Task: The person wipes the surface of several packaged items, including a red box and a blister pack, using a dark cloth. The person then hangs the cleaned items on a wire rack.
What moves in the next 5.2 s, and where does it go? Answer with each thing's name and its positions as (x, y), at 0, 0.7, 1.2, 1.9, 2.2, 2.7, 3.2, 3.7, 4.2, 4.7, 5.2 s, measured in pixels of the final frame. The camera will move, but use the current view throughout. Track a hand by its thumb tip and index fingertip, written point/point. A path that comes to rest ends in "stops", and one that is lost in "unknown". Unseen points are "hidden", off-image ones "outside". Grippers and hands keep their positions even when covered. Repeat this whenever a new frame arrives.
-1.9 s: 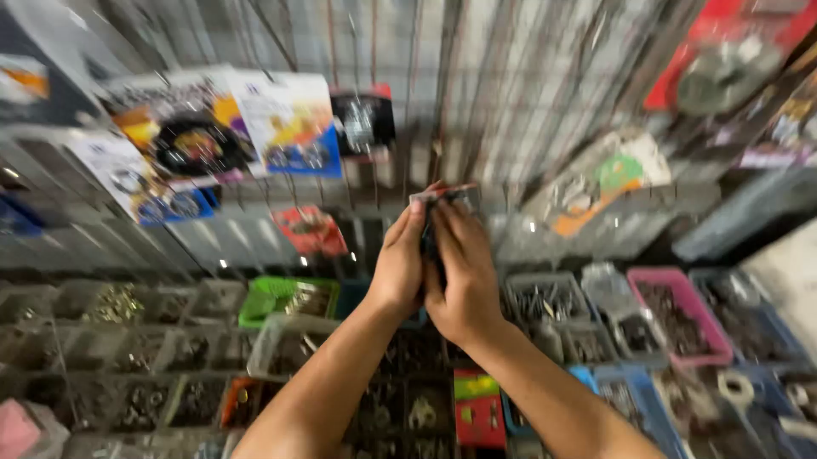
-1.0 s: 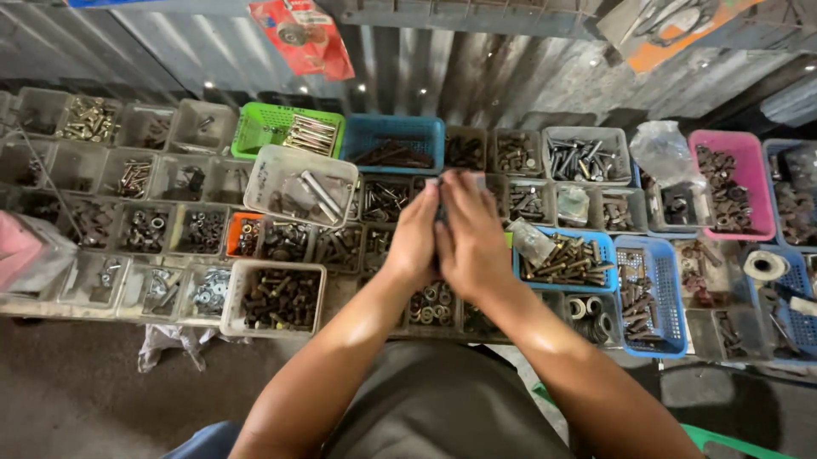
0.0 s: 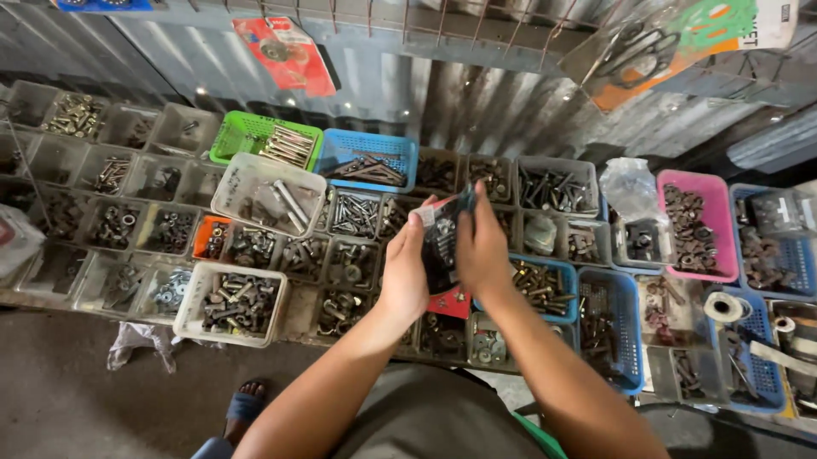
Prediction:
black bolt blister pack with red-green back: (440, 240) (410, 235) (391, 218) (354, 178) (401, 198) (403, 197) (400, 209) (391, 205) (393, 189) (398, 192) (383, 219)
dark blue cloth: (465, 204) (439, 188) (426, 234) (432, 198) (397, 187) (408, 191) (404, 203) (397, 192) (379, 204) (383, 193) (406, 198)
left hand: (415, 210)/(436, 198) (392, 186)/(418, 199) (366, 175)/(393, 188) (306, 156)/(332, 154) (382, 176)/(399, 173) (397, 181)/(418, 165) (379, 189)/(400, 183) (372, 189)/(396, 182) (359, 167)/(390, 169) (381, 192)/(394, 181) (372, 188)/(406, 198)
right hand: (462, 217)/(477, 183) (430, 195)/(441, 161) (418, 244)/(436, 215) (452, 183)/(453, 162) (401, 198)/(414, 161) (403, 206)/(408, 191) (412, 201)/(412, 187) (394, 202)/(389, 186) (372, 229)/(367, 198) (380, 210)/(375, 188) (410, 201)/(409, 186)

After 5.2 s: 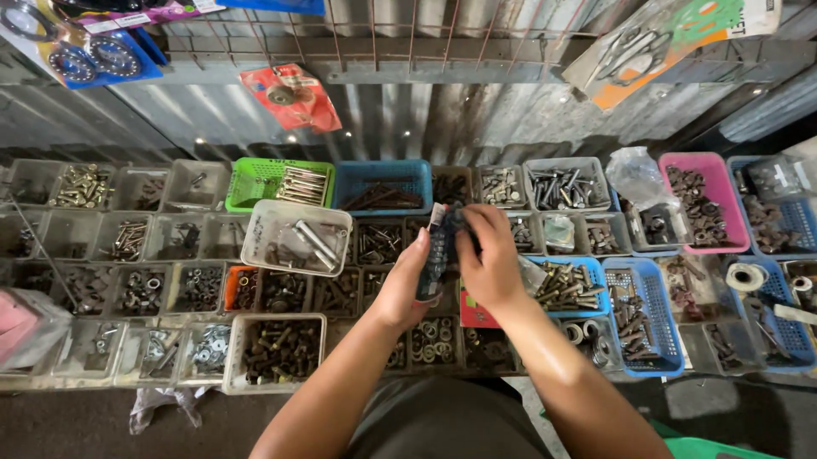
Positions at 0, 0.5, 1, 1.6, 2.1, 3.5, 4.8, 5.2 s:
black bolt blister pack with red-green back: (437, 251) (430, 230) (426, 227) (436, 274) (433, 280) (446, 300) (470, 281) (444, 257)
dark blue cloth: (456, 227) (423, 268) (420, 255) (437, 247) (438, 238) (470, 266) (499, 273) (464, 303)
left hand: (424, 223)/(453, 227) (384, 197)/(445, 207) (391, 207)/(440, 210) (417, 245)/(443, 255) (411, 262)/(439, 269) (446, 309)/(452, 296) (469, 282)/(466, 264) (442, 257)/(443, 245)
right hand: (459, 230)/(457, 216) (423, 288)/(416, 274) (426, 254)/(419, 252) (450, 244)/(441, 237) (442, 241)/(440, 236) (469, 268)/(476, 256) (491, 278)/(488, 263) (459, 310)/(457, 297)

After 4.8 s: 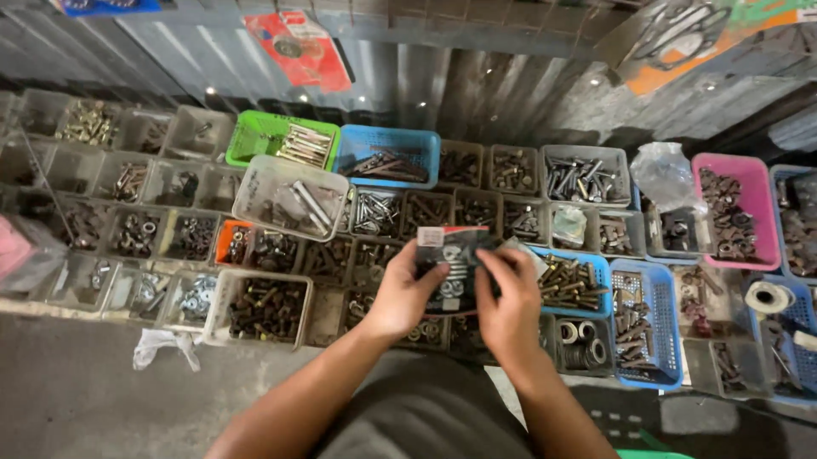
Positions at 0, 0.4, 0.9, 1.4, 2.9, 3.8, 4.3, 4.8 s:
black bolt blister pack with red-green back: (452, 268) (426, 240) (451, 272) (448, 270) (415, 268) (415, 254) (409, 247) (413, 272)
dark blue cloth: (486, 264) (445, 290) (473, 250) (466, 253) (432, 227) (411, 266) (401, 290) (447, 257)
left hand: (451, 269)/(451, 250) (424, 239)/(426, 226) (459, 278)/(469, 268) (446, 280)/(459, 252) (387, 211)/(428, 234) (381, 210)/(436, 229) (373, 209)/(433, 219) (409, 227)/(424, 240)
right hand: (478, 268)/(475, 252) (438, 296)/(438, 282) (466, 262)/(461, 251) (479, 254)/(473, 242) (439, 242)/(421, 226) (422, 283)/(401, 265) (413, 309)/(393, 285) (462, 255)/(448, 239)

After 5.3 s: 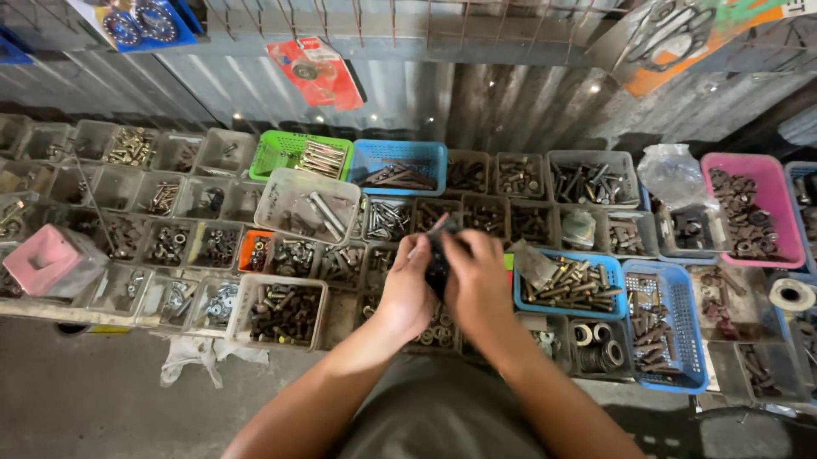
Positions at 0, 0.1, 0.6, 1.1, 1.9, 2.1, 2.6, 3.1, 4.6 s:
black bolt blister pack with red-green back: (437, 255) (436, 246) (426, 251) (399, 231) (414, 216) (414, 221) (416, 203) (408, 186) outside
dark blue cloth: (446, 250) (430, 269) (435, 226) (411, 218) (415, 231) (422, 233) (452, 187) (403, 193) (447, 41)
left hand: (420, 240)/(430, 244) (401, 227)/(422, 221) (403, 236)/(424, 221) (385, 218)/(407, 206) (377, 217)/(402, 204) (388, 222)/(409, 207) (362, 195)/(395, 179) (377, 198)/(389, 181) outside
right hand: (453, 265)/(438, 237) (430, 285)/(412, 259) (439, 237)/(443, 217) (415, 238)/(408, 217) (424, 237)/(408, 209) (436, 237)/(416, 224) (463, 201)/(460, 168) (398, 222)/(397, 188) (487, 39)/(445, 13)

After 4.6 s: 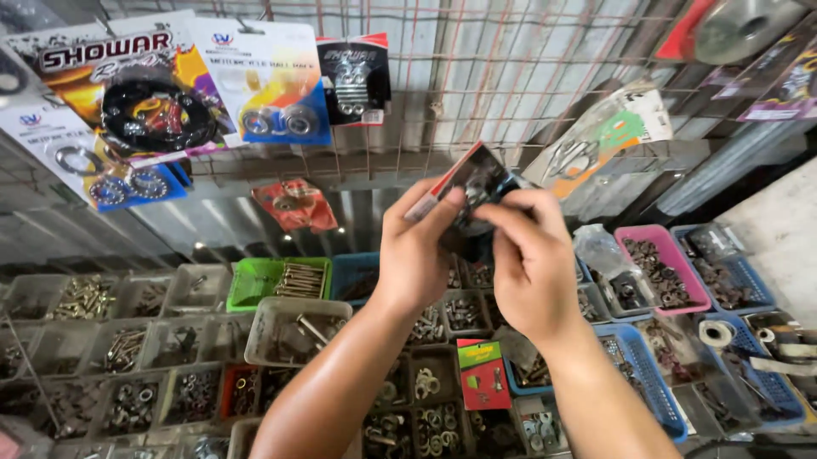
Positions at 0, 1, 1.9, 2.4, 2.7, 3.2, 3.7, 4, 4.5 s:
black bolt blister pack with red-green back: (472, 198) (523, 152) (494, 210) (483, 303) (484, 335) (476, 340) (479, 374) (420, 379) (392, 336)
dark blue cloth: (479, 226) (548, 154) (489, 230) (469, 327) (522, 361) (523, 361) (477, 325) (446, 419) (425, 403)
left hand: (464, 193)/(460, 182) (521, 140)/(526, 130) (465, 197)/(485, 197) (439, 294)/(460, 282) (432, 318)/(447, 318) (456, 330)/(428, 334) (457, 345)/(493, 336) (379, 339)/(418, 326) (362, 310)/(364, 288)
right hand: (507, 223)/(475, 210) (549, 172)/(541, 145) (483, 247)/(481, 215) (474, 355)/(466, 330) (528, 336)/(522, 329) (518, 350)/(510, 338) (469, 335)/(468, 325) (435, 437)/(423, 417) (425, 347)/(423, 322)

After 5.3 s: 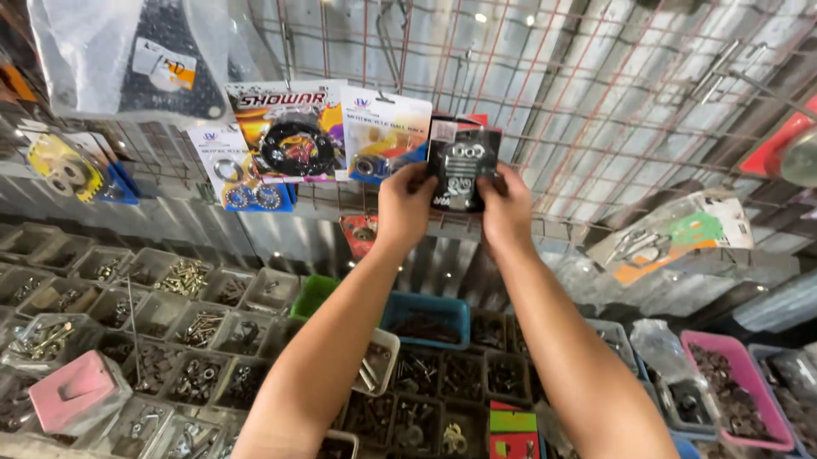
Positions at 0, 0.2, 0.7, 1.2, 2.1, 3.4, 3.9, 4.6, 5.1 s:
black bolt blister pack with red-green back: (462, 166) (454, 144) (455, 142) (451, 145) hidden hidden hidden hidden hidden
dark blue cloth: hidden hidden hidden hidden outside hidden (486, 424) (474, 428) (467, 385)
red and green bolt blister pack: (513, 432) (513, 432) (513, 432) (513, 432) (513, 432) (513, 421) (513, 406) (483, 383) (468, 385)
left hand: (436, 183)/(433, 171) (430, 155)/(427, 144) (431, 152)/(427, 145) (428, 156)/(422, 155) (452, 449)/(452, 444) (477, 402)/(494, 398) (471, 381)/(489, 370) (465, 368)/(485, 355) (449, 355)/(487, 373)
right hand: (472, 175)/(479, 159) (469, 150)/(475, 134) (468, 150)/(472, 135) (471, 154)/(478, 148) outside (507, 456)/(499, 419) (492, 444)/(486, 406) (475, 444)/(472, 419) (469, 388)/(462, 373)

